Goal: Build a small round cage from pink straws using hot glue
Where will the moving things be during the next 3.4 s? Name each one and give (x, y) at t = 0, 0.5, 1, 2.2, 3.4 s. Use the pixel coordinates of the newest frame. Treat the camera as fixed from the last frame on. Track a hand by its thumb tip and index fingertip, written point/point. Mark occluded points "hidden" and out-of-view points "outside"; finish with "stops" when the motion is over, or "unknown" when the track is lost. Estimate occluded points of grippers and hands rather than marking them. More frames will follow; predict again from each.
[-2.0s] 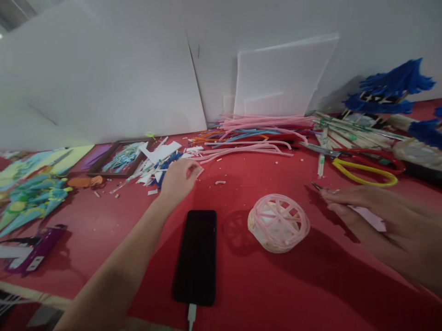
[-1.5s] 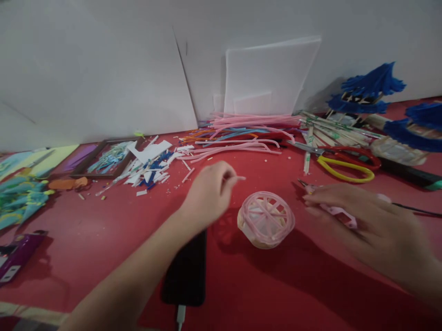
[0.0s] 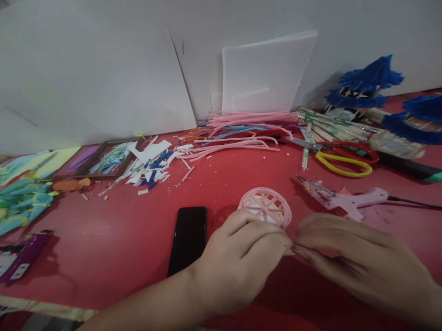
short pink straw piece: hidden (289, 246) (267, 228) (269, 232) hidden
left hand: (278, 244)/(290, 250) (266, 237)/(287, 252) (256, 222)/(258, 221) (268, 229)/(264, 232) (251, 228)/(265, 231)
right hand: (302, 237)/(294, 253) (301, 239)/(297, 254) (287, 229)/(279, 236) (280, 227)/(270, 230) (280, 220)/(276, 232)

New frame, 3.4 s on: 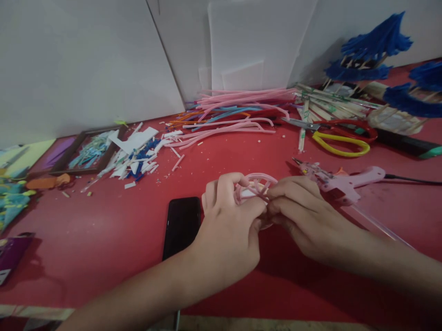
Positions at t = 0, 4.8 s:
left hand: (245, 217)/(260, 219) (249, 211)/(250, 218)

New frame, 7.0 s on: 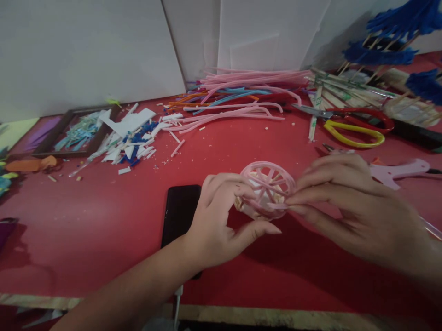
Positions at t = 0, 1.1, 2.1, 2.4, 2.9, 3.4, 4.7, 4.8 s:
short pink straw piece: (274, 206) (278, 215) (280, 212) (277, 212) (278, 211) (277, 212) hidden hidden
left hand: (291, 232)/(259, 201) (269, 212)/(272, 214) (275, 218)/(272, 213) (265, 211)/(270, 213) (266, 209)/(272, 214) (268, 208)/(271, 211) (266, 205)/(264, 209) (265, 204)/(264, 211)
right hand: (294, 201)/(286, 206) (292, 202)/(281, 214) (292, 204)/(284, 211) (286, 204)/(283, 210) (286, 204)/(282, 209) (285, 204)/(282, 211) (287, 201)/(279, 207) (287, 200)/(278, 210)

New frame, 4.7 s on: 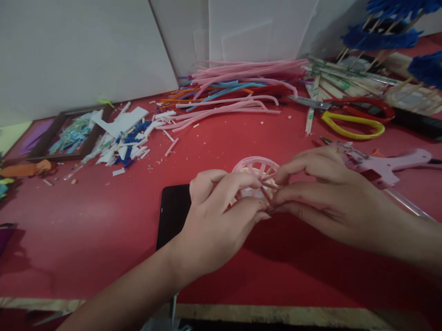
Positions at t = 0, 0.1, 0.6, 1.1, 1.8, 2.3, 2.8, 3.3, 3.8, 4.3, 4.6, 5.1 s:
left hand: (260, 204)/(259, 208) (259, 202)/(259, 210) (270, 211)/(262, 198) (247, 188)/(246, 197) (263, 204)/(261, 199) (253, 199)/(267, 198) (257, 199)/(262, 207) (261, 202)/(262, 203) (252, 203)/(261, 197) (223, 175)/(220, 179) (182, 150)/(184, 162) (167, 149)/(162, 140)
right hand: (281, 200)/(273, 205) (281, 199)/(273, 208) (278, 201)/(273, 206) (276, 202)/(265, 206) (276, 201)/(268, 208) (276, 203)/(270, 208) (274, 198)/(268, 206) (296, 178)/(303, 174) (302, 166)/(295, 179) (294, 162)/(300, 156) (293, 167)/(289, 165) (292, 176)/(279, 169)

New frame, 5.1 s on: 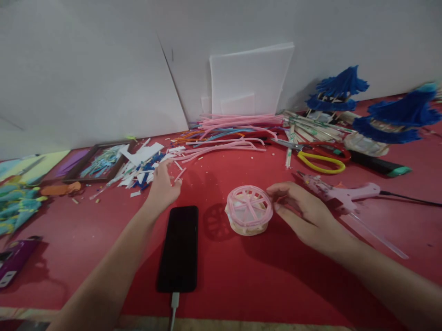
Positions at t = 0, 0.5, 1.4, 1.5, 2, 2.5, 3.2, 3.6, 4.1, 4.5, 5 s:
round pink straw cage: (249, 211) (249, 211) (250, 211) (251, 211) (255, 214) (252, 215) (256, 207) (255, 202) (253, 213) (257, 210) (253, 203)
left hand: (180, 176)/(177, 169) (178, 169)/(179, 173) (257, 261)/(230, 178) (261, 258)/(232, 181) (247, 233)/(235, 189) (238, 242)/(235, 192) (281, 245)/(275, 207) (266, 224)/(268, 208) (276, 240)/(261, 195) (268, 226)/(263, 196) (229, 183)/(233, 180)
right hand: (275, 202)/(266, 196) (285, 213)/(264, 196) (280, 215)/(279, 225) (279, 215)/(276, 222) (266, 159)/(258, 161) (202, 158)/(205, 162) (270, 218)/(268, 227) (278, 205)/(298, 228) (258, 172)/(256, 159) (257, 196)/(252, 201) (267, 188)/(262, 185)

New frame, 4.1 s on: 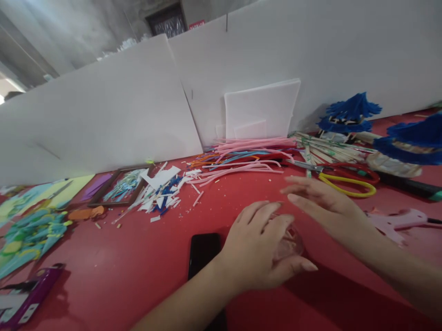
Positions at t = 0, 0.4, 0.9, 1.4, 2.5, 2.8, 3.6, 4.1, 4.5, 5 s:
round pink straw cage: (286, 243) (288, 239) (283, 231) (284, 228) (290, 226) (288, 227) (290, 235) (277, 215) (278, 213) (272, 205)
left hand: (323, 280)/(292, 221) (307, 260)/(294, 223) (256, 209)/(257, 204) (272, 213)/(262, 227) (285, 224)/(266, 236) (277, 216)/(264, 233) (281, 224)/(266, 233) (273, 214)/(261, 226) (276, 217)/(267, 224) (270, 211)/(263, 219)
right hand: (287, 198)/(280, 183) (289, 224)/(281, 228) (299, 215)/(289, 210) (302, 225)/(294, 213) (309, 217)/(304, 227) (305, 215)/(301, 223) (302, 218)/(300, 232) (296, 218)/(301, 236) (299, 217)/(301, 231) (301, 210)/(294, 221)

